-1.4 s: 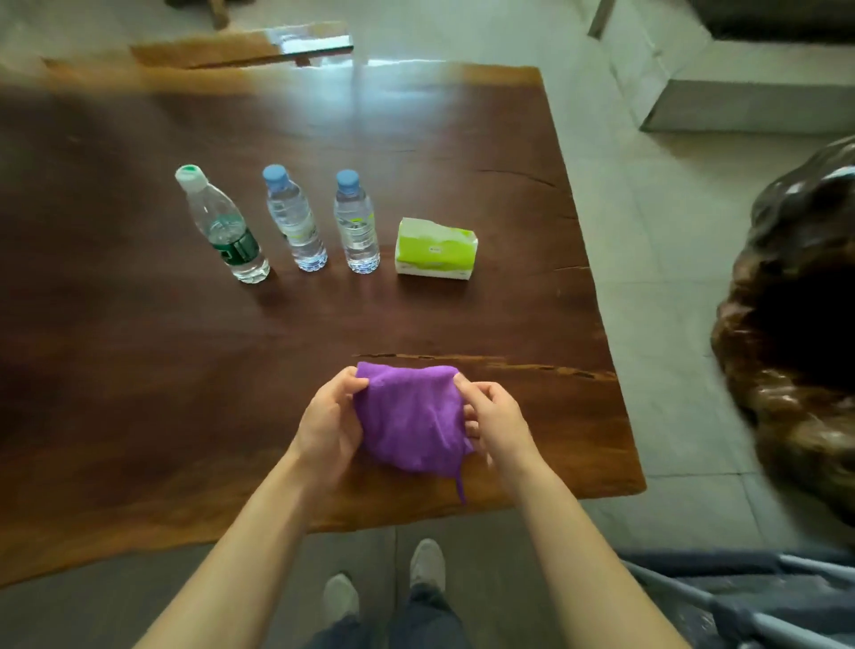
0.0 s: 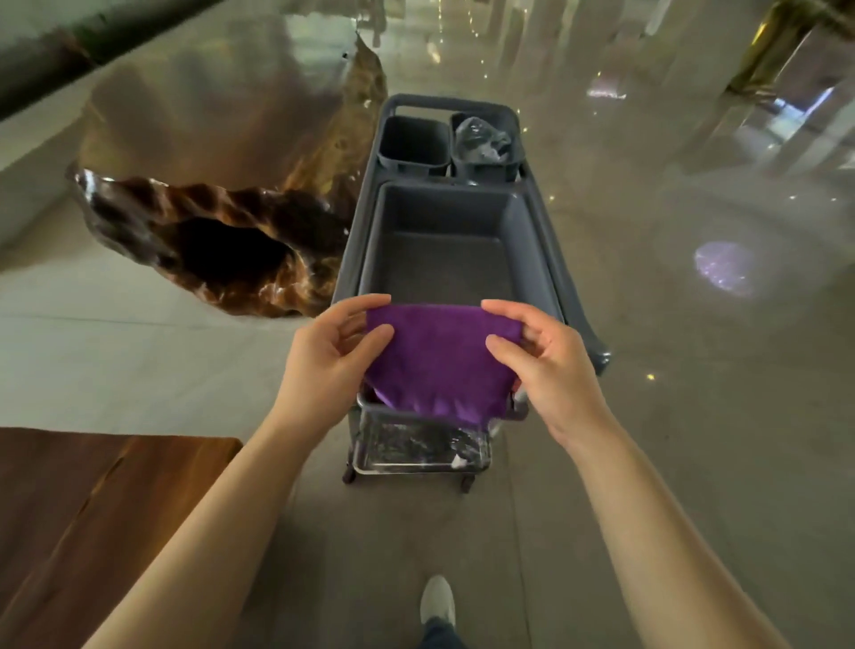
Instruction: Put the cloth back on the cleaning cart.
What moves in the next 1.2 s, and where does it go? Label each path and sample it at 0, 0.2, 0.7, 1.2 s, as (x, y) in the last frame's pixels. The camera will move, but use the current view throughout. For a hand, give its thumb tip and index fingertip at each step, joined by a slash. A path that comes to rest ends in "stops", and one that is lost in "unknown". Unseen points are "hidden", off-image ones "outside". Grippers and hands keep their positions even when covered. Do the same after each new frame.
purple cloth: (442, 361) (468, 330) (463, 353) (461, 359)
left hand: (389, 325)/(391, 300) (419, 301)/(423, 272) (418, 355)/(416, 324) (431, 367)/(426, 329)
right hand: (489, 341)/(482, 306) (509, 310)/(506, 275) (501, 356)/(494, 325) (483, 371)/(485, 336)

